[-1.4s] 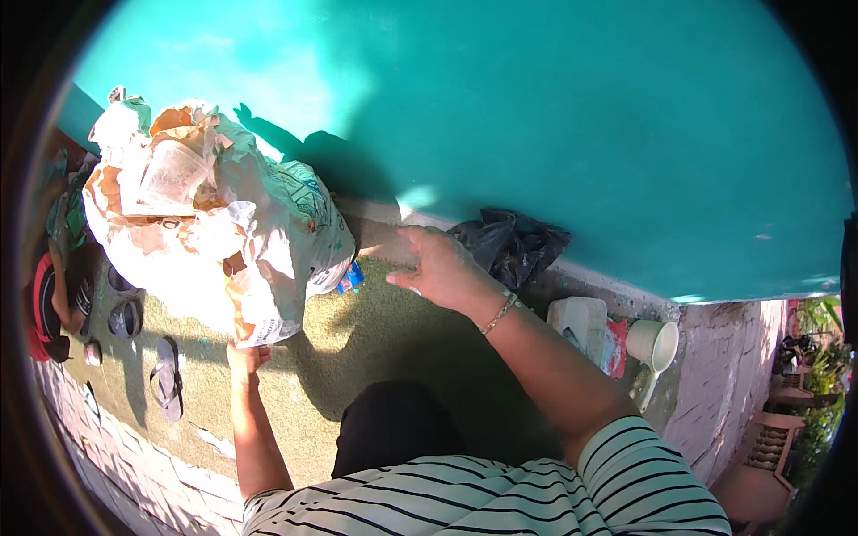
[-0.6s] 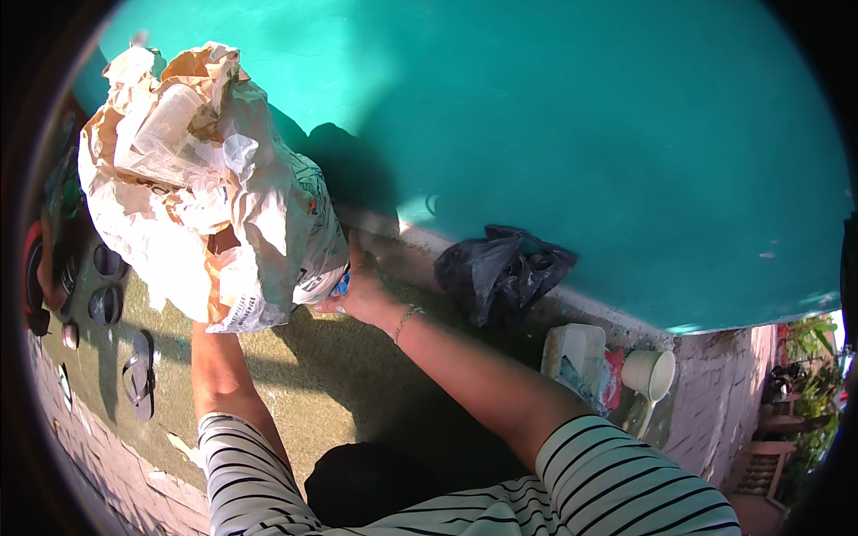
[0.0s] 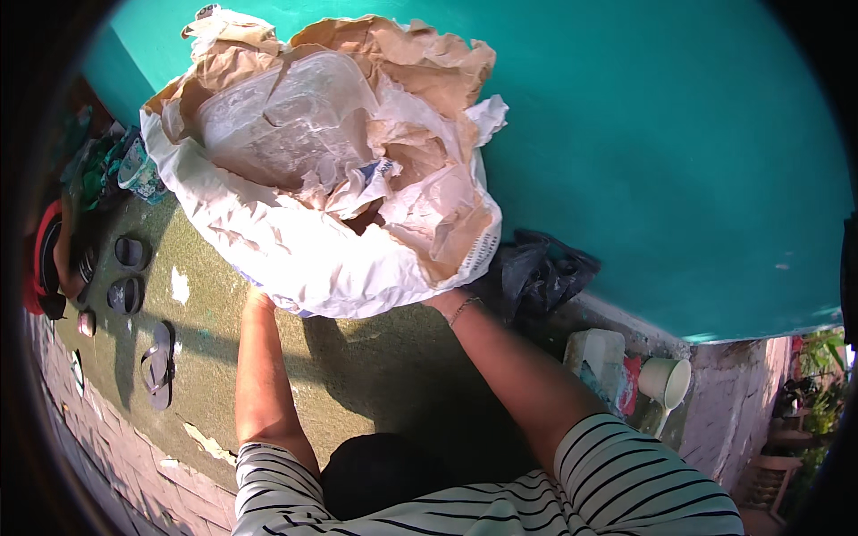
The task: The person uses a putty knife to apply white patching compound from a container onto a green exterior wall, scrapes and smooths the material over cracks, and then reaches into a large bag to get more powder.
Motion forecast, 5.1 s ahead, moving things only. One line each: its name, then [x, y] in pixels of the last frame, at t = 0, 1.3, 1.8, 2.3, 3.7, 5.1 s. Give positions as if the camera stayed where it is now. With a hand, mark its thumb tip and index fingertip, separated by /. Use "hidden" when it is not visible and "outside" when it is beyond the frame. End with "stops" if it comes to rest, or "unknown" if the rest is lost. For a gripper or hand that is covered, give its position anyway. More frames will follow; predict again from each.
large white paper sack: [328, 188] [484, 232] [480, 264] [471, 262] [445, 267] [446, 263]
clear plastic container: [284, 123] [442, 181] [445, 222] [454, 283] stops
left hand: [260, 244]/[265, 242] [391, 309]/[343, 265] [428, 332]/[364, 279] [410, 334]/[359, 277] [415, 354]/[353, 284] [414, 350]/[355, 281]
right hand: [383, 286]/[398, 236] [462, 362]/[464, 273] [457, 401]/[453, 360] [449, 294]/[447, 278] [384, 234]/[381, 225] [376, 235]/[366, 226]

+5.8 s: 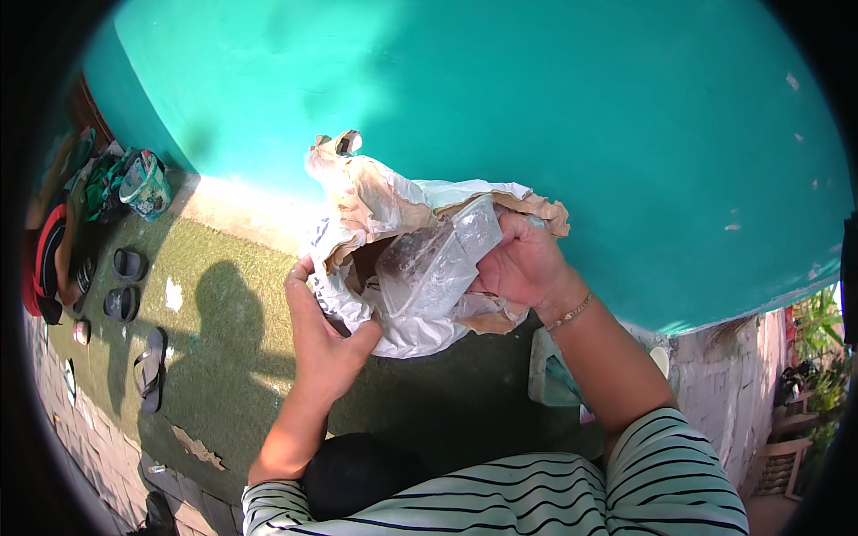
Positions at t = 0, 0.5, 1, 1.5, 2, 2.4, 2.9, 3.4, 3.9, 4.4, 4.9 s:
large white paper sack: [409, 255] [420, 254] [416, 243] [396, 234] [403, 217] [388, 223] [399, 232] [406, 234] [406, 242] [403, 250] [408, 233]
clear plastic container: [440, 261] [413, 272] [429, 250] [416, 234] hidden hidden hidden hidden hidden hidden hidden
left hand: [367, 321]/[316, 259] [367, 320]/[318, 262] [364, 319]/[319, 261] [355, 300]/[304, 252] [364, 296]/[312, 237] [343, 306]/[288, 240] [363, 305]/[302, 242] [303, 278]/[315, 267] [300, 282]/[334, 263] [305, 287]/[330, 262] [313, 284]/[334, 266]
right hand: [489, 220]/[443, 222] [418, 254]/[419, 253] [437, 243]/[465, 218] [435, 213]/[434, 207] [402, 249]/[402, 244] [377, 213]/[374, 212] [346, 256]/[324, 228] [352, 254]/[339, 227] [342, 256]/[322, 222] [339, 268]/[312, 226] [336, 251]/[316, 225]

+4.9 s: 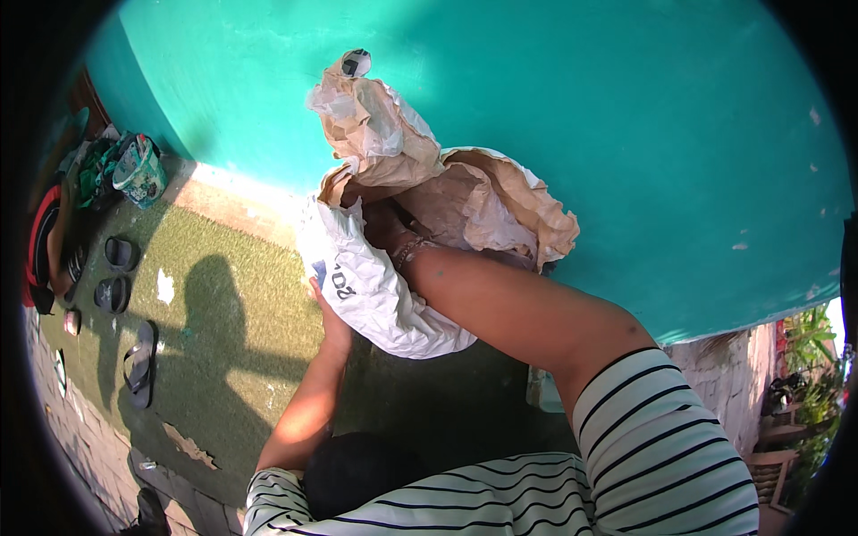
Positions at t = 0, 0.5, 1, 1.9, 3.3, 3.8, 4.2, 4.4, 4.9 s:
large white paper sack: [416, 228] [420, 231] [418, 226] [423, 235] [420, 245] [425, 266] [422, 272] [411, 253] [411, 253]
clear plastic container: hidden hidden hidden hidden [437, 230] [476, 282] [492, 301] [534, 302] [646, 346]
left hand: [314, 277]/[337, 259] [319, 273]/[336, 251] [318, 276]/[330, 255] [346, 277]/[329, 263] [321, 271]/[296, 263] [477, 409]/[413, 294] [453, 441]/[391, 320] [420, 427]/[352, 343] [429, 434]/[364, 279]
right hand: [342, 245]/[321, 217] [348, 240]/[330, 215] [344, 243]/[326, 218] [357, 254]/[343, 233] [440, 239]/[418, 251] [507, 285]/[470, 272] [534, 308]/[493, 282] [582, 313]/[541, 289] [682, 364]/[655, 345]

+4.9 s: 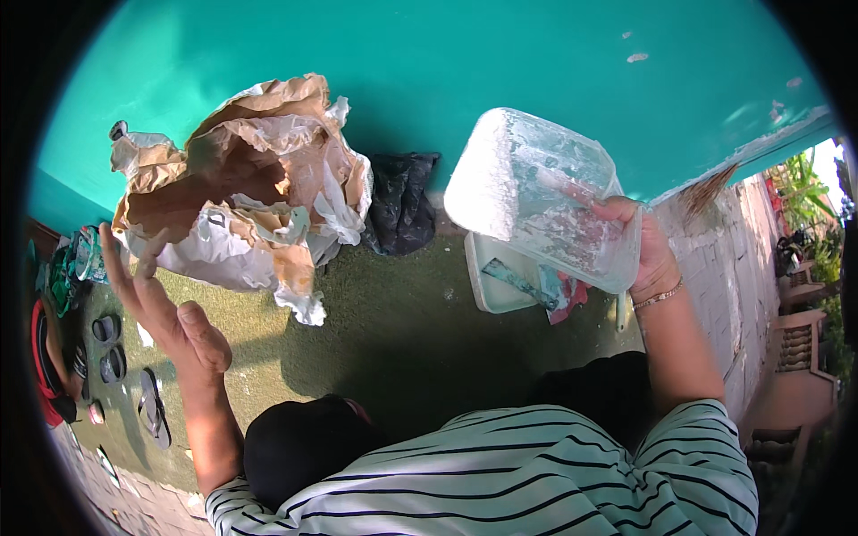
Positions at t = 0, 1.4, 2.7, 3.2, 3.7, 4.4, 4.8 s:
large white paper sack: [248, 194] [248, 194] [248, 194] [248, 194] [221, 166] [214, 189] [214, 189]
clear plastic container: [539, 198] [548, 255] [527, 252] [537, 222] [521, 233] [490, 211] [515, 218]
teal-stained putty knife: [520, 283] [515, 301] [535, 320] [529, 313] stops
left hand: [178, 312]/[151, 229] [547, 331]/[549, 324] [532, 333]/[521, 310] [412, 262]/[400, 235] [336, 227]/[318, 174] [382, 217]/[373, 189] [395, 206]/[379, 188]
right hand: [596, 206]/[556, 194] [561, 260]/[555, 246] [556, 272]/[547, 245] [561, 232]/[552, 226] [546, 242]/[536, 231] [514, 225]/[506, 211] [536, 227]/[528, 215]

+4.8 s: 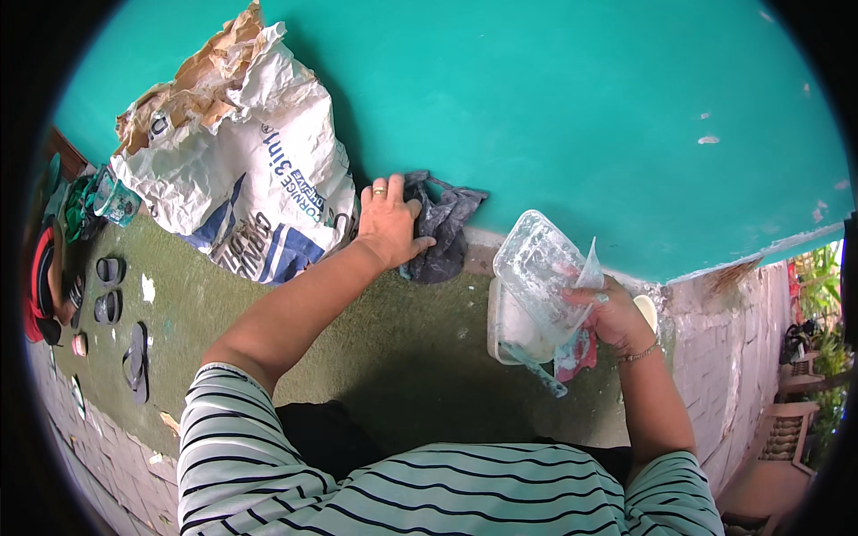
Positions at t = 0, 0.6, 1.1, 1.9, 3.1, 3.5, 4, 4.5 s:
clear plastic container: [546, 276] [541, 248] [458, 268] [434, 261] [577, 299] [547, 314] [560, 299] [442, 262]
black plastic bag: [437, 228] [421, 247] [416, 244] [413, 252] [422, 258] [422, 257] [423, 256] [417, 249]
left hand: [427, 235]/[414, 212] [442, 317]/[443, 286] [403, 258]/[395, 254] [417, 278]/[415, 276] [414, 288]/[406, 272] [418, 287]/[412, 274] [415, 288]/[404, 277] [403, 271]/[399, 268]
right hand: [565, 291]/[559, 275] [569, 266]/[559, 240] [480, 276]/[480, 260] [434, 266]/[438, 269] [594, 310]/[587, 295] [571, 334]/[565, 307] [577, 313]/[572, 295] [484, 294]/[470, 258]

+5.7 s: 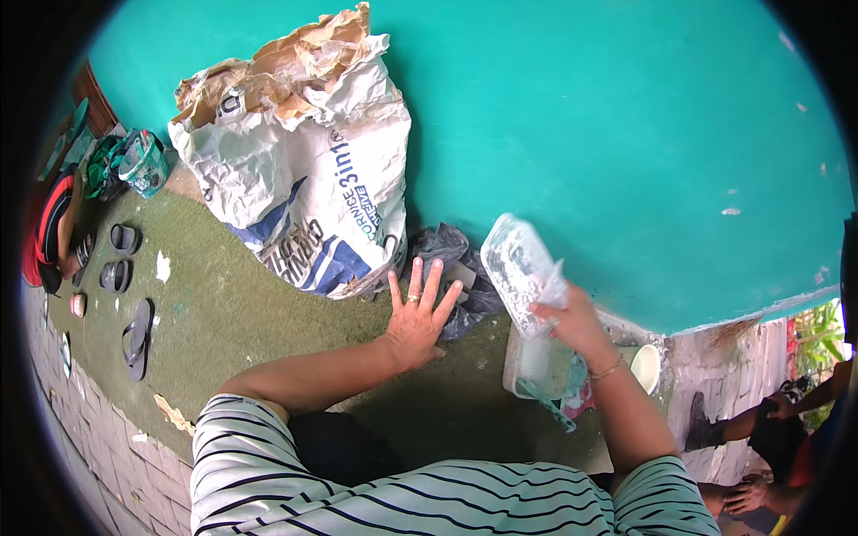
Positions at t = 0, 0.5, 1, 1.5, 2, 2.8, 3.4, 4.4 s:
large white paper sack: [302, 167] [302, 167] [302, 167] [302, 167] [324, 206] [316, 257] [311, 240] [350, 248]
clear plastic container: [521, 273] [561, 277] [573, 275] [538, 103] [292, 69] [292, 205] [320, 170] [339, 171]
left hand: [443, 353]/[452, 278] [478, 281]/[458, 247] [450, 250]/[416, 241] [241, 146]/[145, 127] [375, 175]/[343, 134] [354, 278]/[334, 239] [312, 265]/[313, 248] [313, 258]/[313, 245]
right hand: [539, 311]/[544, 283] [569, 310]/[577, 287] [580, 309]/[574, 295] [547, 192]/[559, 142] [384, 113]/[352, 46] [340, 225]/[310, 194] [359, 232]/[350, 162] [587, 322]/[592, 319]

